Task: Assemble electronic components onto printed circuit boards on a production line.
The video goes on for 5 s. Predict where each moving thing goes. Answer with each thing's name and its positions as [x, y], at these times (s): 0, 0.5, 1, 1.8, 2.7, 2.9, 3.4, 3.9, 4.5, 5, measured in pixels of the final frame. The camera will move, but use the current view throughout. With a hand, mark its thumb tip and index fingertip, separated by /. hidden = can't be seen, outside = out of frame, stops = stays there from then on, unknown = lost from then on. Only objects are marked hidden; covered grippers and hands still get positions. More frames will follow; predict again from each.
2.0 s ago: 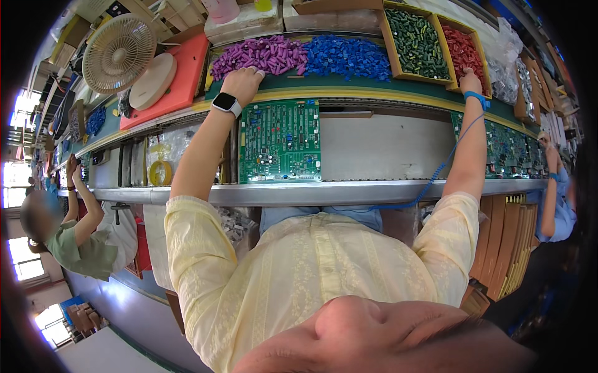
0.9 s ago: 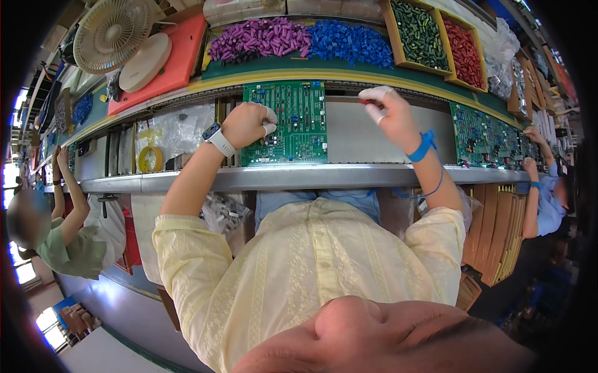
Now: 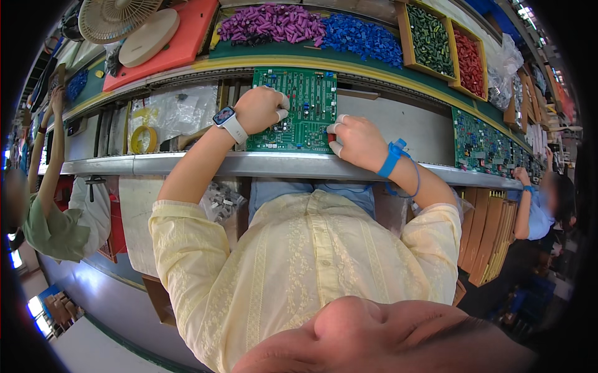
red capacitor: [332, 138] [348, 141] stops
left hand: [282, 113]/[282, 109] [272, 107]/[271, 97] [285, 89]/[276, 88] [319, 57]/[320, 51] [311, 89]/[311, 82] [311, 93]/[311, 87] [315, 100]/[315, 97] [318, 102]/[318, 99] [306, 73]/[305, 68] [289, 59]/[286, 54]
right hand: [336, 142]/[334, 135] [340, 132]/[341, 124] [361, 60]/[358, 57] [327, 101]/[322, 97] [327, 102]/[323, 98] [328, 105]/[324, 101] [352, 53]/[359, 51] [353, 65]/[351, 59] [331, 92]/[328, 86] [327, 97]/[322, 94]

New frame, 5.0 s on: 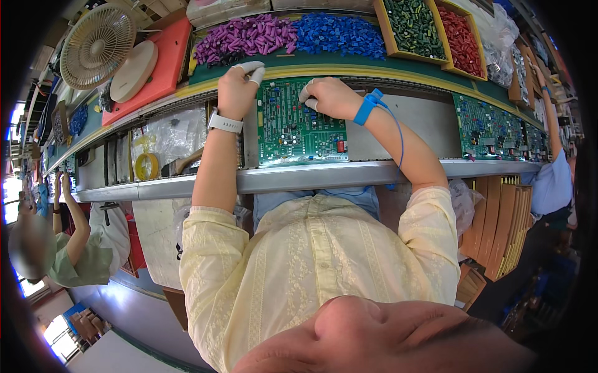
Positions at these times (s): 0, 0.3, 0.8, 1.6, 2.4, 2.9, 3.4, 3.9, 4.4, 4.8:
small purple component: hidden hidden hidden [269, 160] [276, 162] [282, 163] stops
green and yellow component: hidden hidden hidden hidden hidden hidden [288, 115] [294, 130] [294, 128] hidden
green and yellow component: hidden hidden hidden hidden hidden [360, 56] [309, 104] [306, 122] [304, 124] hidden
left hand: [263, 72]/[261, 67] [273, 61]/[272, 54] [284, 51]/[277, 47] [265, 159]/[268, 153] [274, 165]/[279, 158] [304, 117]/[307, 101] [285, 122]/[284, 110] [286, 135]/[290, 127] stops
right hand: [310, 103]/[304, 101] [312, 104]/[307, 102] [313, 101]/[302, 96] [347, 57]/[341, 50] [422, 34]/[423, 30] [368, 55]/[363, 48] [313, 110]/[310, 99] [316, 122]/[309, 121] stops

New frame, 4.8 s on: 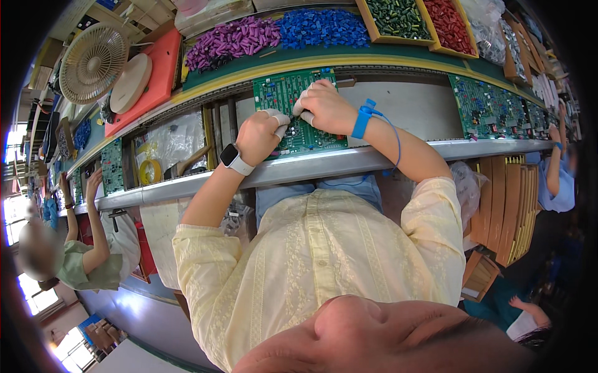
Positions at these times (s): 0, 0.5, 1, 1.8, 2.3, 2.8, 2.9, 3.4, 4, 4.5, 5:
silver rectangular connector: hidden hidden hidden hidden hidden hidden hidden [342, 121] [335, 104] [331, 115] [332, 121]
left hand: [282, 128]/[285, 122] [287, 129]/[295, 119] [188, 222]/[186, 217] [212, 226]/[211, 217] [212, 222]/[212, 215] [211, 219]/[211, 216] [210, 218]/[211, 216] [208, 179]/[203, 162] [274, 149]/[278, 139] stops
right hand: [306, 115]/[300, 114] [307, 118]/[301, 112] [478, 180]/[475, 178] [463, 197]/[470, 190] [463, 201]/[465, 195] [479, 177]/[477, 163] [462, 161]/[459, 140] [351, 132]/[338, 108] [333, 120]/[326, 99] [334, 125]/[324, 107] [337, 130]/[326, 114]

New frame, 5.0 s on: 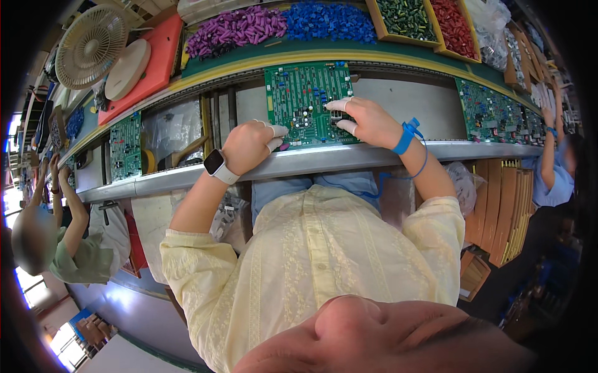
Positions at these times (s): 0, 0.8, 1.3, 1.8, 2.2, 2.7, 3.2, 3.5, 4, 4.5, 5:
green printed circuit board: [309, 105] [309, 105] [308, 105] [312, 102] [307, 104] [311, 104] [401, 101] [422, 102] [440, 103] stops
green printed circuit board: [126, 145] [126, 145] [126, 145] [126, 145] [126, 145] [133, 145] [172, 129] [226, 118] [256, 107] stops
red capacitor: hidden hidden hidden hidden hidden [359, 125] [436, 128] [453, 129] hidden hidden hidden
left hand: [277, 141]/[283, 132] [280, 139]/[285, 131] [278, 142]/[287, 124] [233, 151]/[234, 125] [216, 151]/[212, 127] [109, 160]/[105, 165] [137, 153]/[134, 147] [194, 137]/[187, 122] [229, 49]/[225, 43] [225, 47]/[226, 42] [219, 60]/[221, 53]
right hand: [340, 124]/[330, 108] [342, 124]/[330, 108] [341, 117]/[325, 97] [347, 120]/[340, 106] [341, 121]/[334, 101] [272, 169]/[265, 146] [354, 137]/[360, 119] [381, 128]/[389, 113] [412, 98]/[414, 89] [447, 42]/[447, 34] [446, 38]/[450, 35]

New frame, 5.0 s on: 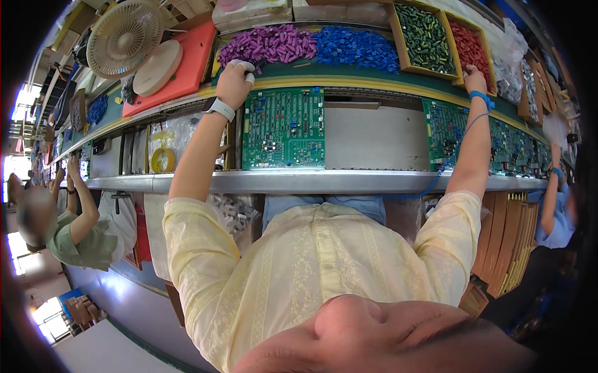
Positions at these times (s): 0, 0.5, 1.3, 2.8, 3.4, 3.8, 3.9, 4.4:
red capacitor: hidden hidden [333, 141] [344, 154] stops
small black component: [257, 70] [270, 133] hidden hidden hidden hidden hidden hidden
left hand: [249, 74]/[251, 66] [271, 133]/[275, 128] [273, 134]/[288, 123] [307, 107]/[312, 102] [321, 65]/[324, 60] [323, 69]/[327, 65] [318, 76]/[322, 72] [307, 97]/[307, 86]
right hand: [465, 70]/[469, 66] [464, 56]/[467, 50] [339, 146]/[330, 139] [361, 69]/[362, 64] [353, 66]/[355, 62] [338, 97]/[336, 90] [335, 103]/[331, 94] [330, 111]/[325, 105]

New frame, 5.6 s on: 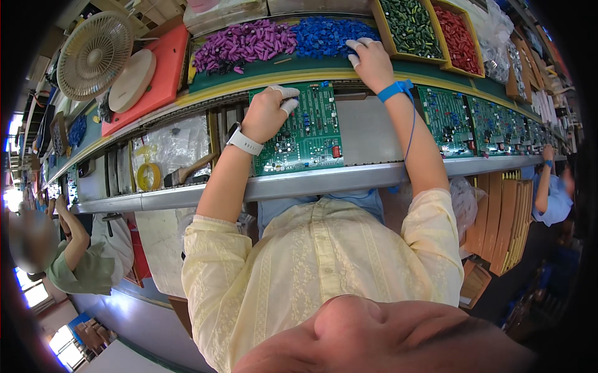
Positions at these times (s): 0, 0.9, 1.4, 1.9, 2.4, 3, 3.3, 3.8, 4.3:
left hand: [293, 102]/[295, 94] [295, 116]/[295, 115] [297, 115]/[296, 112] [300, 120]/[300, 114] [284, 90]/[282, 82] [231, 70]/[232, 64] [237, 70]/[236, 63] [247, 71]/[238, 70] [270, 152]/[271, 142]
right hand: [348, 57]/[345, 49] [340, 56]/[334, 50] [319, 87]/[313, 80] [317, 99]/[312, 94] [307, 110]/[302, 106] stops

